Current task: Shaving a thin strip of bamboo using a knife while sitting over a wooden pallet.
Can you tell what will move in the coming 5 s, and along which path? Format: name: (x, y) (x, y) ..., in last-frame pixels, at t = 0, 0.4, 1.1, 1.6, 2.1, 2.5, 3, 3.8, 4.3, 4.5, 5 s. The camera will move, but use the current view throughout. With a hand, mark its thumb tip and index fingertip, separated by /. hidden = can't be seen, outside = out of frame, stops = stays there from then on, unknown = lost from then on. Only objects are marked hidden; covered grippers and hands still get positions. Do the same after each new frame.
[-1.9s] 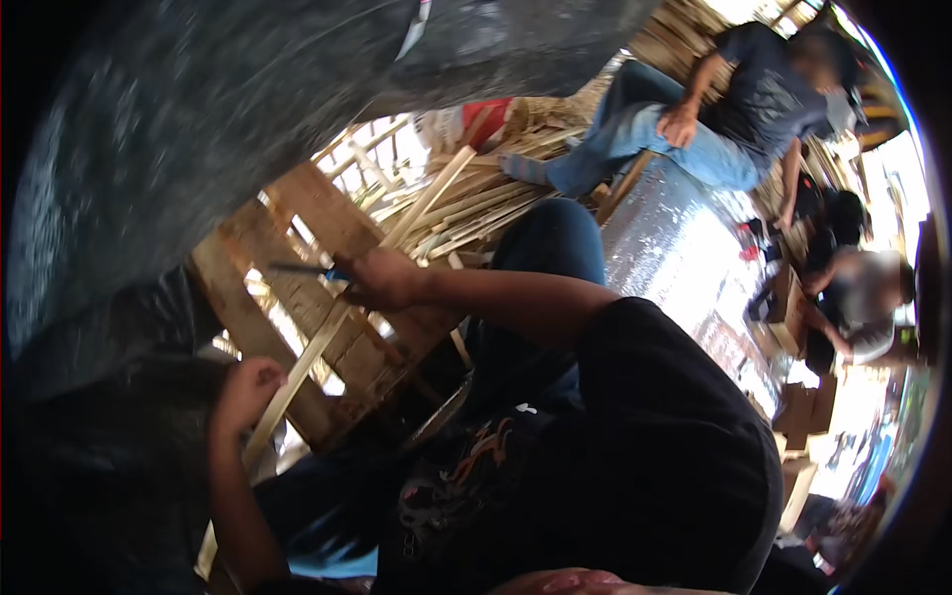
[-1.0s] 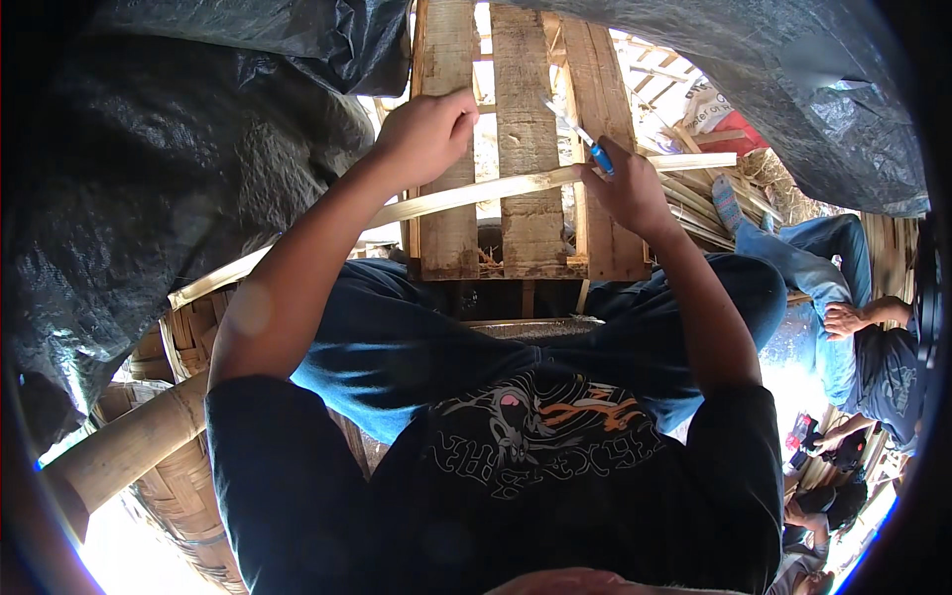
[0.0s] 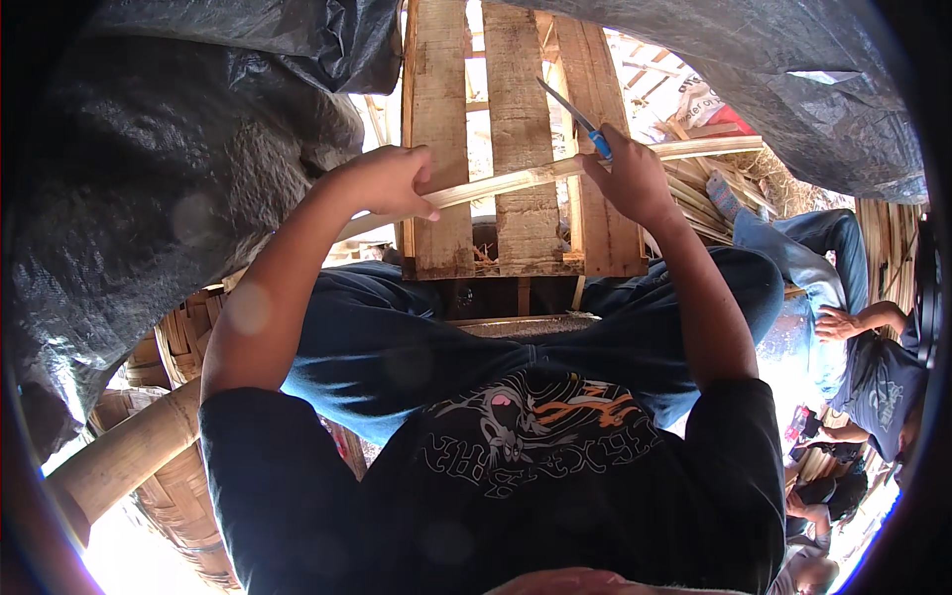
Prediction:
long thin bamboo strip: (483, 186) (485, 178) (496, 126) (470, 77) (449, 97) (432, 95) (431, 103) (434, 108) stops
blue-handled knife: (589, 129) (613, 115) (657, 100) (683, 126) (652, 117) (652, 118) (662, 124) (664, 112) (661, 118) (656, 119) (668, 109)
left hand: (432, 218)/(418, 178) (405, 207)/(398, 164) (422, 166)/(415, 138) (500, 89)/(487, 75) (480, 107)/(472, 92) (485, 101)/(475, 87) (483, 104)/(477, 93) (464, 113)/(459, 99) stops
right hand: (582, 158)/(603, 150) (600, 145)/(621, 136) (635, 111)/(652, 113) (675, 123)/(680, 132) (660, 125)/(665, 126) (657, 127)/(666, 130) (663, 131)/(671, 132) (670, 120)/(672, 126) (665, 126)/(668, 127) (665, 128)/(669, 133) (672, 114)/(676, 133)

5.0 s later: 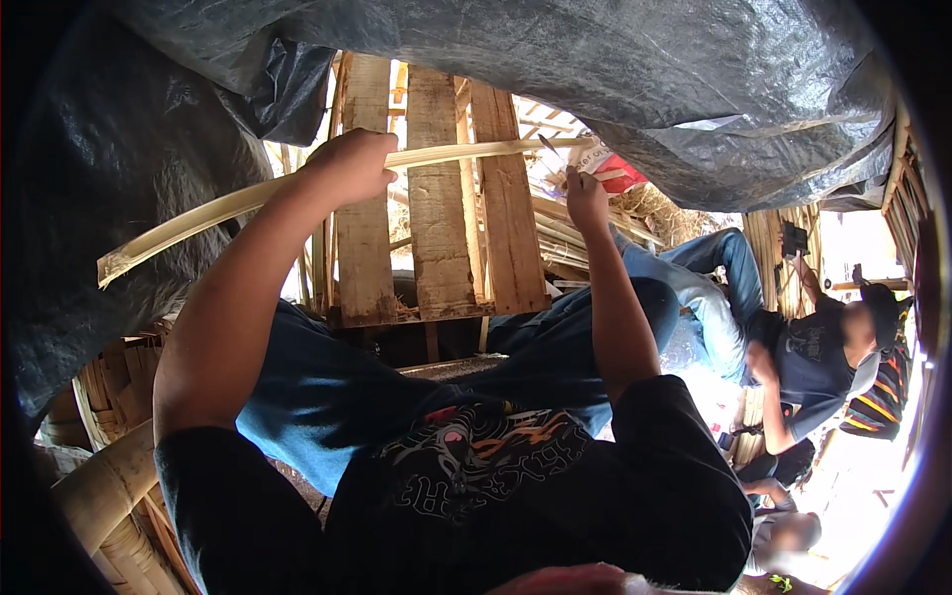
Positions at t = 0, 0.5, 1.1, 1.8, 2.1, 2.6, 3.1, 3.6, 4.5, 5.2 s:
long thin bamboo strip: (366, 164) (383, 170) (394, 181) (398, 184) (396, 189) (388, 190) (394, 188) (394, 188) (395, 194) (404, 177)
blue-handled knife: (565, 165) (524, 169) (520, 161) (523, 163) (522, 163) (520, 163) (556, 166) (542, 164) (521, 158) (571, 207)
left hand: (389, 175)/(385, 158) (385, 180)/(381, 162) (383, 194)/(395, 166) (383, 194)/(403, 172) (386, 197)/(404, 176) (380, 193)/(398, 173) (378, 199)/(407, 166) (391, 198)/(400, 175) (389, 204)/(388, 185) (338, 206)/(343, 185)
right hand: (569, 169)/(571, 185) (527, 181)/(539, 185) (524, 177)/(532, 179) (523, 174)/(535, 186) (519, 174)/(534, 189) (525, 179)/(532, 175) (553, 175)/(559, 183) (541, 175)/(545, 174) (526, 175)/(537, 183) (570, 207)/(576, 222)

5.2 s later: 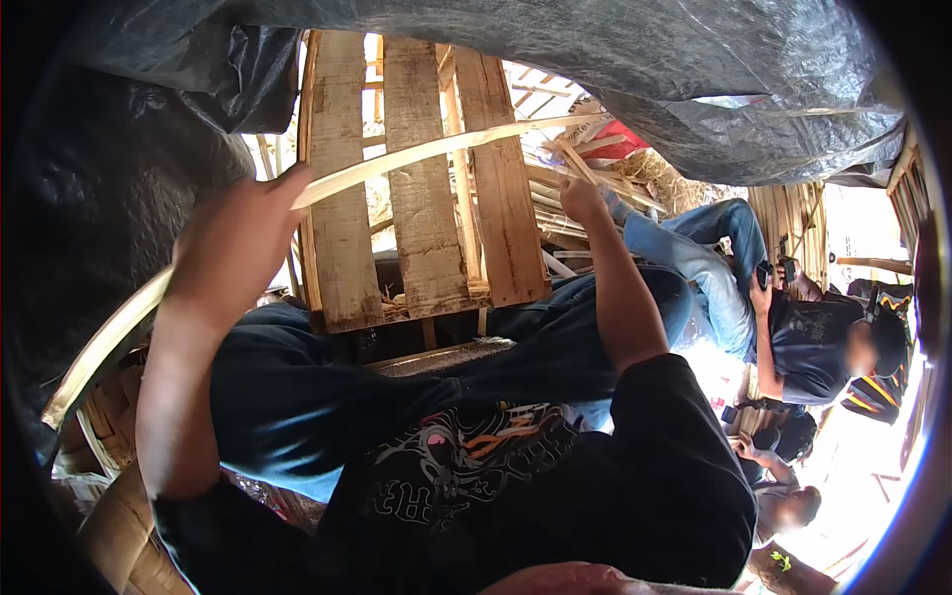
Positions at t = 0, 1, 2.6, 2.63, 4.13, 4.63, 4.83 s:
long thin bamboo strip: (369, 168) (380, 165) (354, 183) (357, 182) (364, 171) stops
blue-handled knife: (565, 176) (514, 134) (548, 135) (547, 137) (514, 133) (533, 136) (550, 138)
left hand: (296, 212)/(300, 185) (299, 221)/(297, 199) (282, 231)/(282, 214) (282, 227)/(281, 210) (264, 230)/(263, 197) stops
right hand: (565, 175)/(571, 191) (517, 146)/(526, 154) (549, 152)/(552, 158) (542, 153)/(545, 153) (515, 140)/(532, 153) (529, 146)/(536, 147) (547, 139)/(556, 154)

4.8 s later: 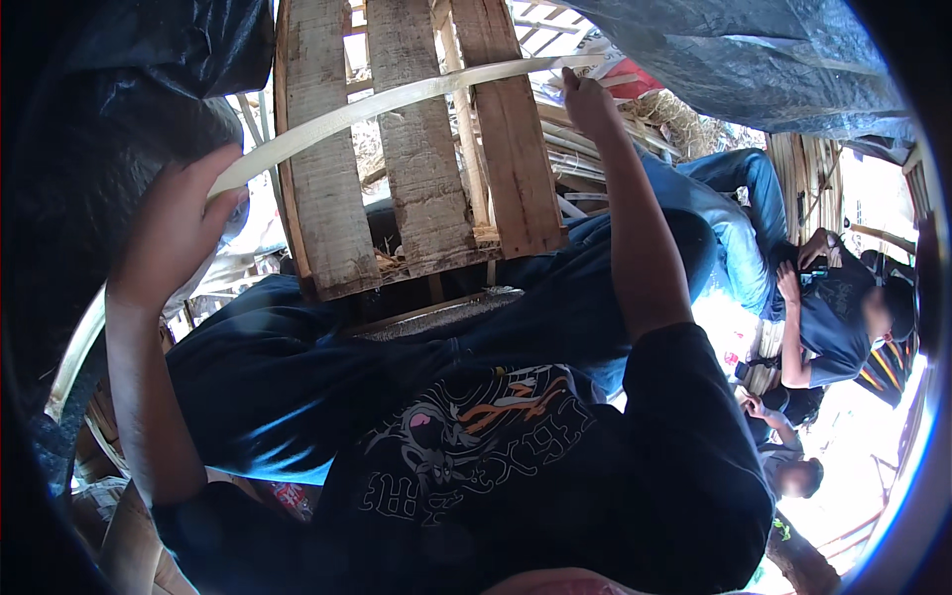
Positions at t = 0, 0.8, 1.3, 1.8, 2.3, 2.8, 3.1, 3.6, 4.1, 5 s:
long thin bamboo strip: (351, 113) (352, 115) (349, 119) (353, 121) (340, 117) (348, 117) (341, 121) (326, 128) (313, 130) (353, 114)
blue-handled knife: (567, 71) (550, 67) (527, 68) (564, 67) (551, 64) (569, 73) (565, 71) (585, 77) (553, 62) (510, 91)
left hand: (235, 187)/(232, 151) (238, 195)/(236, 161) (237, 201)/(233, 175) (229, 209)/(230, 175) (208, 218)/(207, 182) (199, 221)/(196, 185) (199, 221)/(197, 197) (196, 250)/(193, 212) (197, 242)/(193, 221) (281, 175)/(283, 159)
right hand: (564, 72)/(574, 89) (554, 79)/(562, 80) (539, 77)/(553, 88) (566, 70)/(574, 90) (544, 75)/(563, 88) (554, 72)/(570, 90) (559, 75)/(575, 92) (586, 78)/(594, 99) (550, 69)/(566, 81) (524, 115)/(536, 115)

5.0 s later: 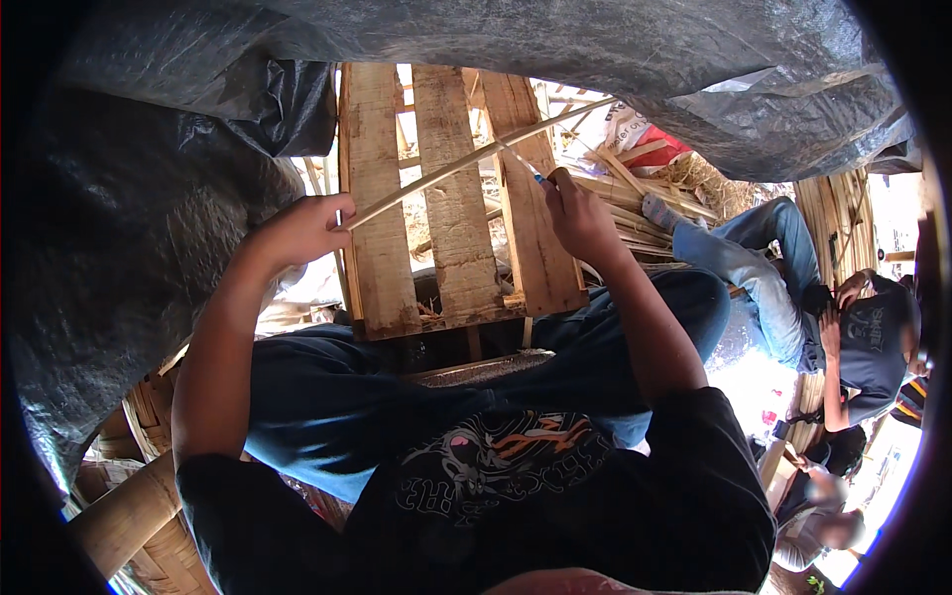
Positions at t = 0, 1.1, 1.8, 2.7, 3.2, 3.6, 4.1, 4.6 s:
long thin bamboo strip: (405, 190) (388, 202) (376, 210) (378, 185) (396, 226) (394, 209) (398, 215) (399, 228)
blue-handled knife: (533, 171) (520, 179) (523, 180) (537, 167) (516, 177) stops
left hand: (345, 235)/(347, 223) (347, 255)/(340, 230) (324, 259)/(320, 228) (316, 226)/(320, 216) (345, 255)/(335, 247) (337, 246)/(328, 241) (348, 253)/(339, 250) (358, 265)/(350, 256)
right hand: (545, 192)/(556, 191) (536, 196)/(548, 194) (542, 194)/(547, 190) (547, 184)/(556, 185) (523, 202)/(535, 194) (518, 207)/(531, 205) (520, 201)/(534, 205) (524, 199)/(541, 209)

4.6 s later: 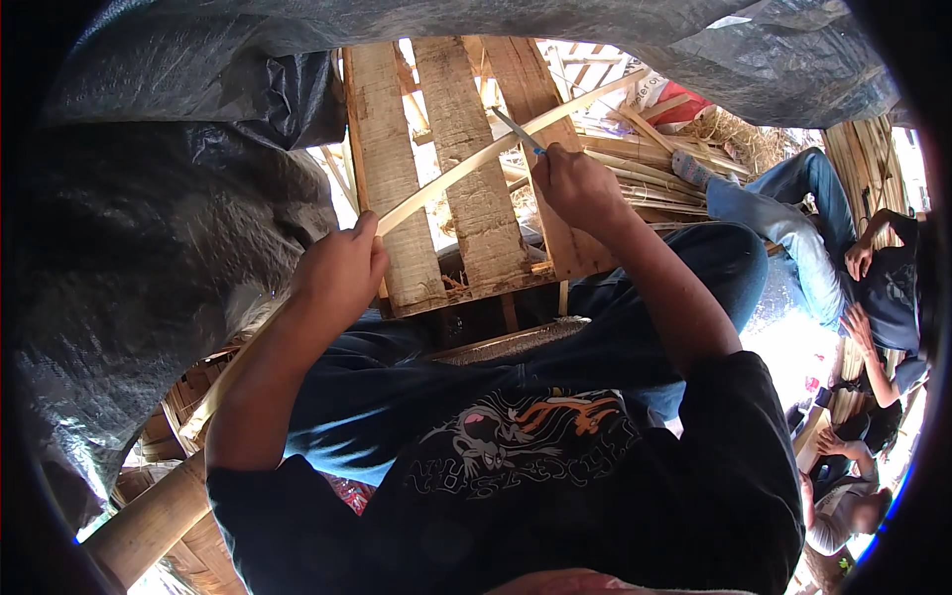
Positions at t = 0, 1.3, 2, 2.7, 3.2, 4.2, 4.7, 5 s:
blue-handled knife: (531, 143) (527, 137) (529, 141) (616, 131) (523, 142) (625, 142) (508, 151) (502, 148)
left hand: (375, 244)/(368, 236) (382, 253)/(370, 253) (384, 253)/(372, 253) (364, 258)/(351, 255) (367, 263)/(357, 244) (357, 261)/(348, 250) (357, 272)/(347, 276) (357, 262)/(347, 265)
right hand: (542, 161)/(560, 170) (539, 155)/(553, 158) (541, 159)/(559, 169) (623, 156)/(622, 151) (536, 164)/(550, 166) (629, 158)/(634, 155) (518, 171)/(535, 163) (507, 162)/(529, 168)

